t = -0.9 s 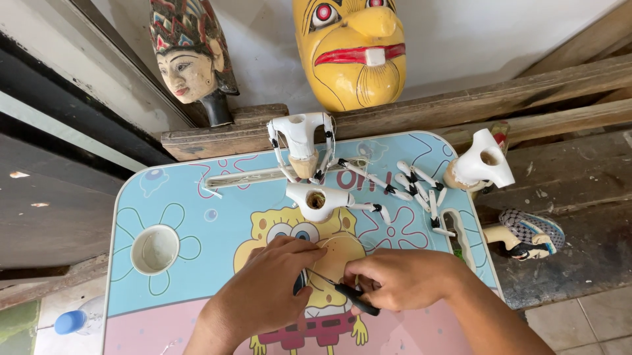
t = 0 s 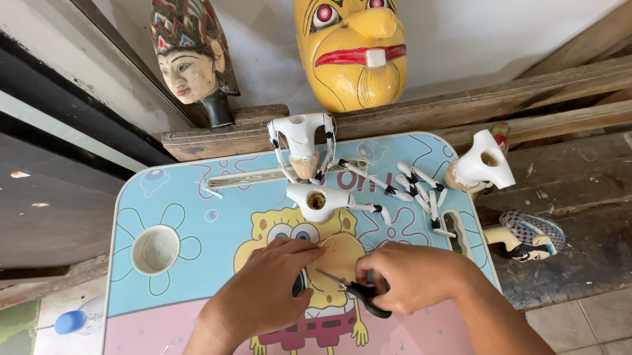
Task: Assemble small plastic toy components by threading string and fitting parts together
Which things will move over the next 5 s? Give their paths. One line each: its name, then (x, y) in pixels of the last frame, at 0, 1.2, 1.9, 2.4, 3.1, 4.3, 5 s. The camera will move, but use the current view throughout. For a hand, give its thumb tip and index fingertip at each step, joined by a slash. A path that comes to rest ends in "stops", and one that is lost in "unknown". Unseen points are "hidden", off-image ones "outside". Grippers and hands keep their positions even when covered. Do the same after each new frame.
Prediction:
thin white string: hidden (333, 256) (343, 239) (376, 222) (372, 220) (366, 208) (366, 208)
left hand: (303, 291)/(323, 247) (330, 259)/(323, 255) (330, 244)/(326, 239) (298, 220)/(291, 187) (317, 219)/(318, 185) (318, 214)/(317, 186) (317, 214)/(317, 185)
right hand: (379, 298)/(374, 299) (340, 260)/(336, 253) (352, 240)/(351, 237) (377, 201)/(377, 203) (369, 198)/(363, 200) (364, 190)/(360, 186) (364, 187)/(359, 184)

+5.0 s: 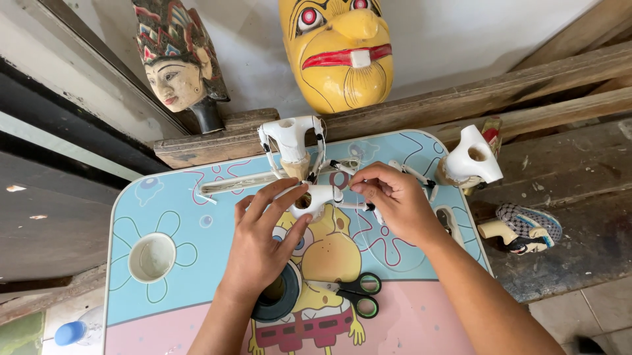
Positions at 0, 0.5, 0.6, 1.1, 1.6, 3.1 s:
thin white string: (357, 208) (356, 208) (355, 209) (354, 208) (345, 197) (350, 188)

